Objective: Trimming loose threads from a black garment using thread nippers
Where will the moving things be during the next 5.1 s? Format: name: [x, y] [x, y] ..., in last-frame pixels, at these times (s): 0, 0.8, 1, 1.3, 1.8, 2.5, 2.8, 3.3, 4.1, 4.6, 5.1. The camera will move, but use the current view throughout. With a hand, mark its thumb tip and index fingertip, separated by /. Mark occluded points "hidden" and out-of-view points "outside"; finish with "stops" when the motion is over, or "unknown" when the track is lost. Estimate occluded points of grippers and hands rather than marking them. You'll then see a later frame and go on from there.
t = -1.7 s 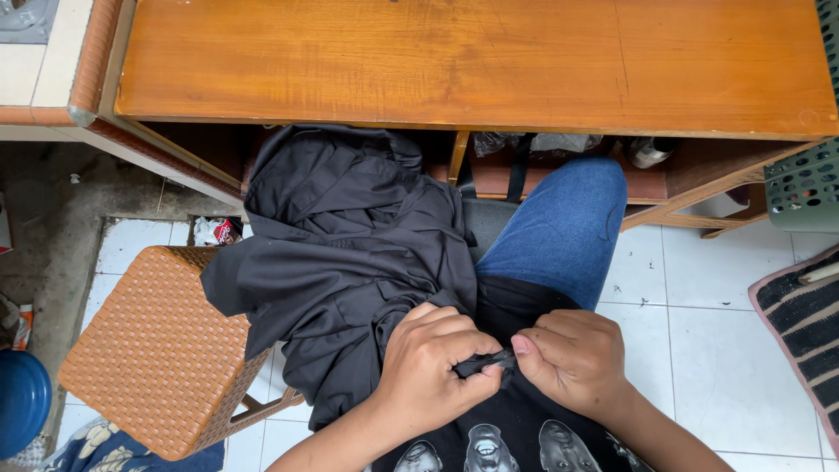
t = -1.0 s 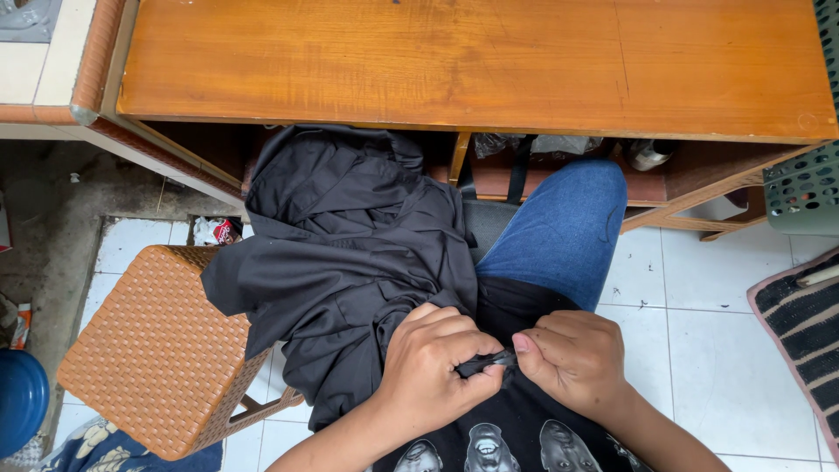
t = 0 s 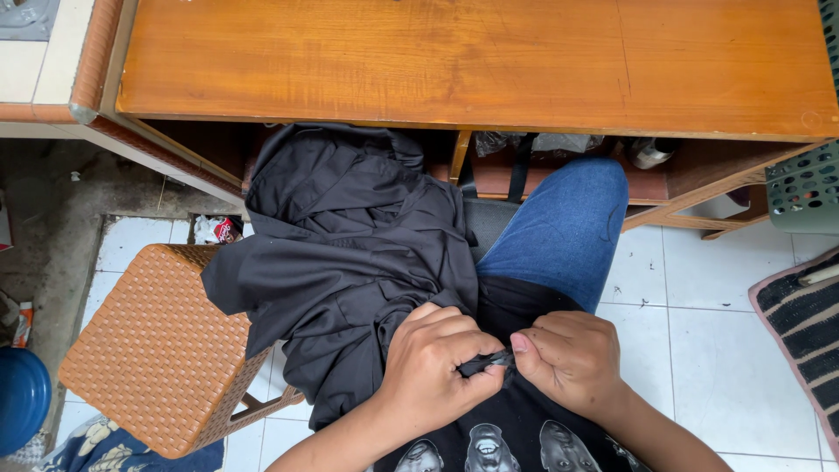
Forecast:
left hand: [499, 355]/[500, 356] [504, 367]/[499, 346] [494, 368]/[491, 345] [497, 372]/[494, 347] [499, 371]/[493, 354] [500, 364]/[492, 354] stops
right hand: [518, 334]/[529, 352] [519, 328]/[547, 361] [520, 324]/[551, 358] [518, 324]/[550, 358] [514, 327]/[543, 358] [514, 332]/[516, 346] [514, 329]/[518, 347] [511, 329]/[527, 353] [508, 327]/[526, 356] [509, 330]/[512, 346] [510, 329]/[510, 344]

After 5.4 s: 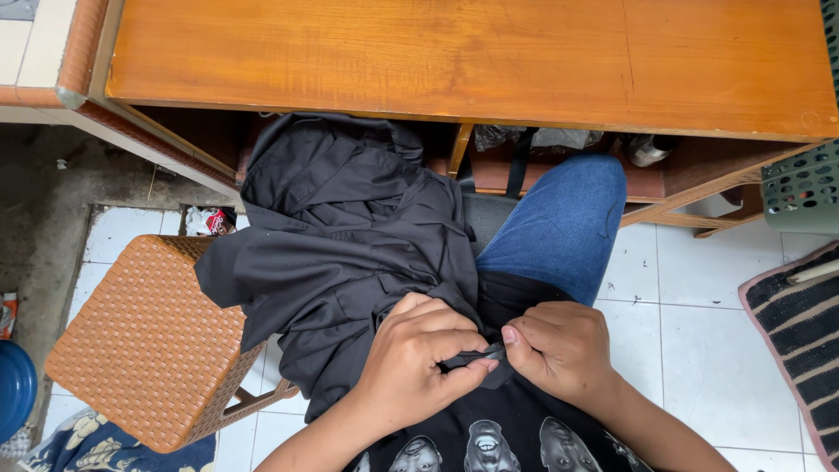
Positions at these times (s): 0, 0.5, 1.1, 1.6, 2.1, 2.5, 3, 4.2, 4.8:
black thread nippers: [499, 349] [501, 351] [501, 351] [503, 351] [504, 352] [500, 353] [505, 359] [573, 344] [572, 332]
left hand: [498, 361]/[485, 352] [497, 360]/[486, 351] [497, 360]/[486, 351] [498, 360]/[488, 352] [498, 359]/[488, 356] [496, 360]/[486, 354] [497, 365]/[488, 357] [489, 350]/[486, 354] [460, 330]/[463, 333]
right hand: [510, 326]/[512, 342] [510, 323]/[527, 349] [509, 325]/[528, 349] [512, 323]/[541, 354] [513, 325]/[535, 353] [510, 326]/[525, 350] [514, 334]/[519, 346] [535, 367]/[563, 347] [519, 338]/[563, 344]

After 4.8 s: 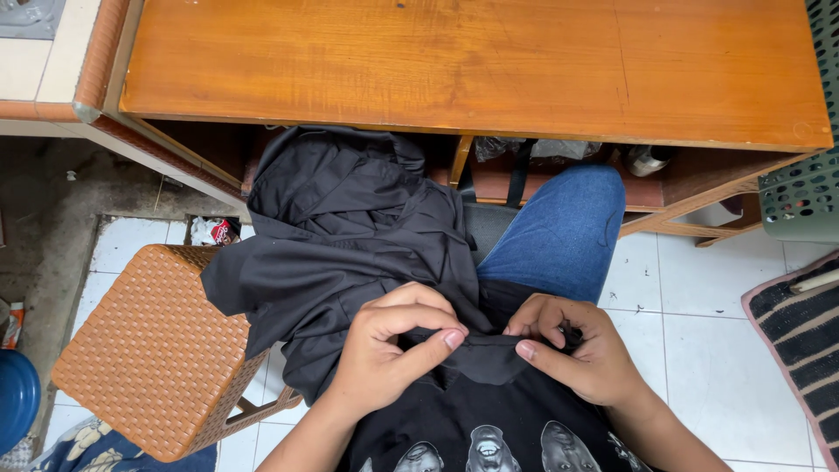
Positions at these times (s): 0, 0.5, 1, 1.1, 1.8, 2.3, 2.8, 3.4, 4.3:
black thread nippers: [570, 337] [579, 347] [565, 340] [569, 331] [505, 334] [506, 337] [507, 336] [499, 340] [495, 340]
left hand: [461, 334]/[464, 337] [473, 354]/[470, 341] [488, 353]/[485, 342] [487, 351]/[486, 340] [492, 348]/[487, 340] [492, 349]/[487, 341] [494, 347]/[488, 342] [493, 349]/[486, 343] [494, 348]/[482, 347]
right hand: [519, 343]/[562, 349] [519, 351]/[569, 355] [513, 344]/[556, 349] [543, 354]/[558, 335] [508, 303]/[536, 333] [507, 303]/[540, 337] [511, 303]/[536, 335] [502, 308]/[529, 341] [501, 308]/[528, 341]

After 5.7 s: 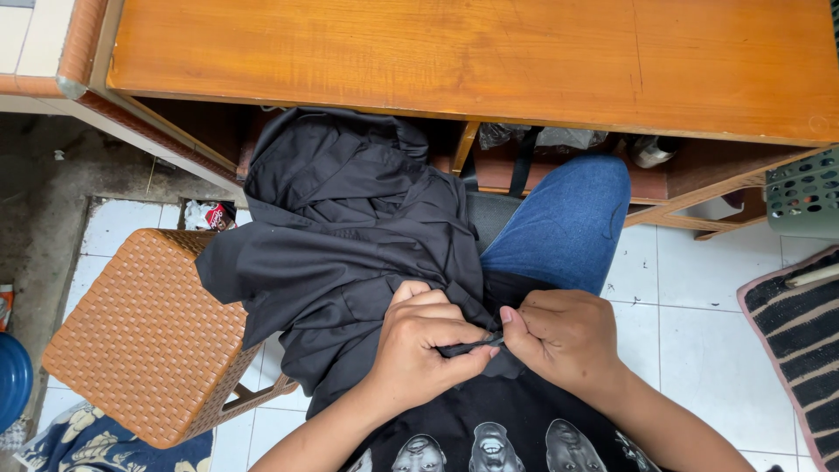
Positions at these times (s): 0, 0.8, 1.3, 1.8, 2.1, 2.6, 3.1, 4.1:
black thread nippers: [499, 340] [499, 342] [499, 344] [497, 342] [499, 342] [498, 344] [497, 342] [555, 328]
right hand: [509, 304]/[529, 337] [509, 308]/[526, 337] [505, 312]/[519, 334] [505, 309]/[525, 338] [506, 309]/[531, 340] [506, 312]/[525, 338] [504, 310]/[523, 339] [512, 344]/[507, 325]

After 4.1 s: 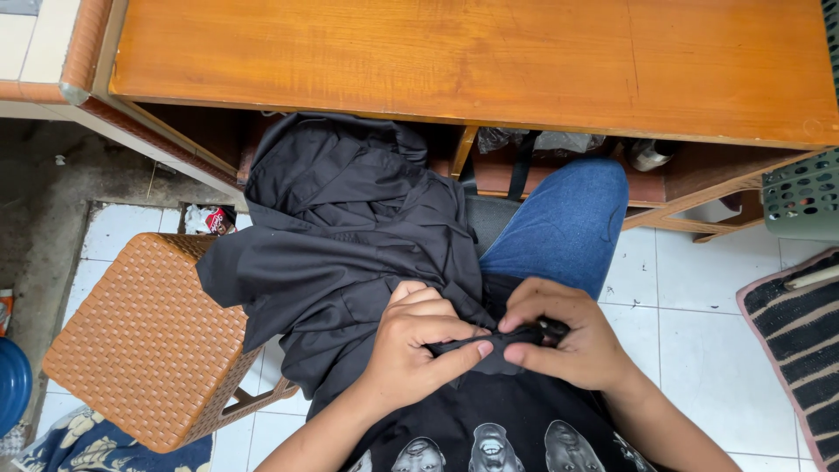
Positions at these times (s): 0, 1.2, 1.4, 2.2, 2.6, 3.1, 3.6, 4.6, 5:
black garment: [357, 256] [360, 258] [360, 256] [362, 263] [371, 263] [373, 261] [365, 264] [347, 279] [364, 257]
black thread nippers: [552, 329] [579, 283] [590, 282] [630, 236] [577, 288] [613, 279] [553, 326] [557, 365] [565, 348]
left hand: [491, 344]/[487, 342] [489, 343]/[481, 340] [463, 321]/[459, 318] [456, 309]/[453, 305] [429, 293]/[427, 292] [469, 307]/[467, 304] [436, 344]/[427, 347] [496, 358]/[465, 297] [427, 342]/[468, 309]
right hand: [510, 346]/[505, 327] [542, 282]/[537, 295] [577, 285]/[540, 293] [602, 225]/[587, 232] [541, 291]/[538, 280] [561, 269]/[567, 244] [515, 326]/[521, 319] [513, 366]/[518, 349] [524, 345]/[528, 336]

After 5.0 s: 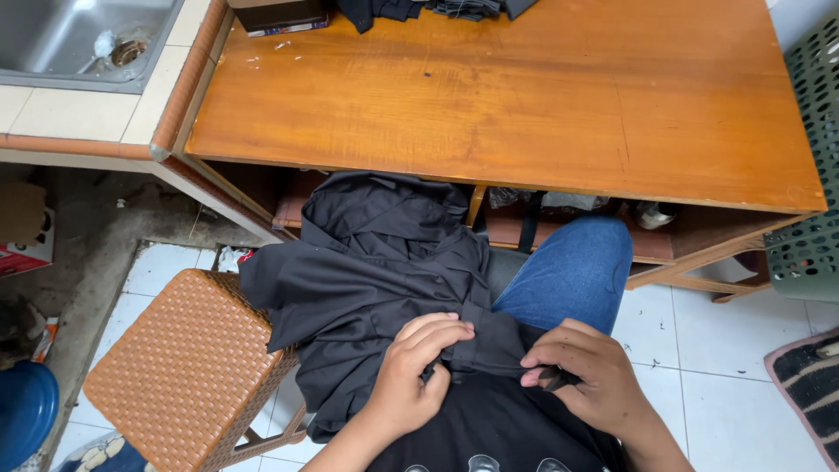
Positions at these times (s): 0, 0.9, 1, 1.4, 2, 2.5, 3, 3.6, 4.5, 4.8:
black garment: [383, 288] [374, 288] [374, 285] [372, 307] stops
black thread nippers: [556, 378] [532, 344] [535, 349] [543, 415] [547, 408] [549, 413] [531, 407] [516, 402] [550, 412] [555, 407]
left hand: [434, 368]/[470, 338] [463, 339]/[460, 333] [455, 340]/[450, 336] [473, 454]/[476, 412] [481, 416]/[476, 400] [484, 413]/[476, 396] [492, 411]/[481, 405] [493, 410]/[488, 394] [488, 410]/[481, 399] [487, 411]/[476, 391]
right hand: [519, 374]/[523, 365] [500, 352]/[502, 342] [498, 363]/[502, 355] [505, 438]/[507, 425] [501, 420]/[497, 401] [499, 409]/[501, 408] [494, 402]/[485, 394] [535, 403]/[495, 387] [503, 411]/[506, 398] [509, 414]/[513, 400]

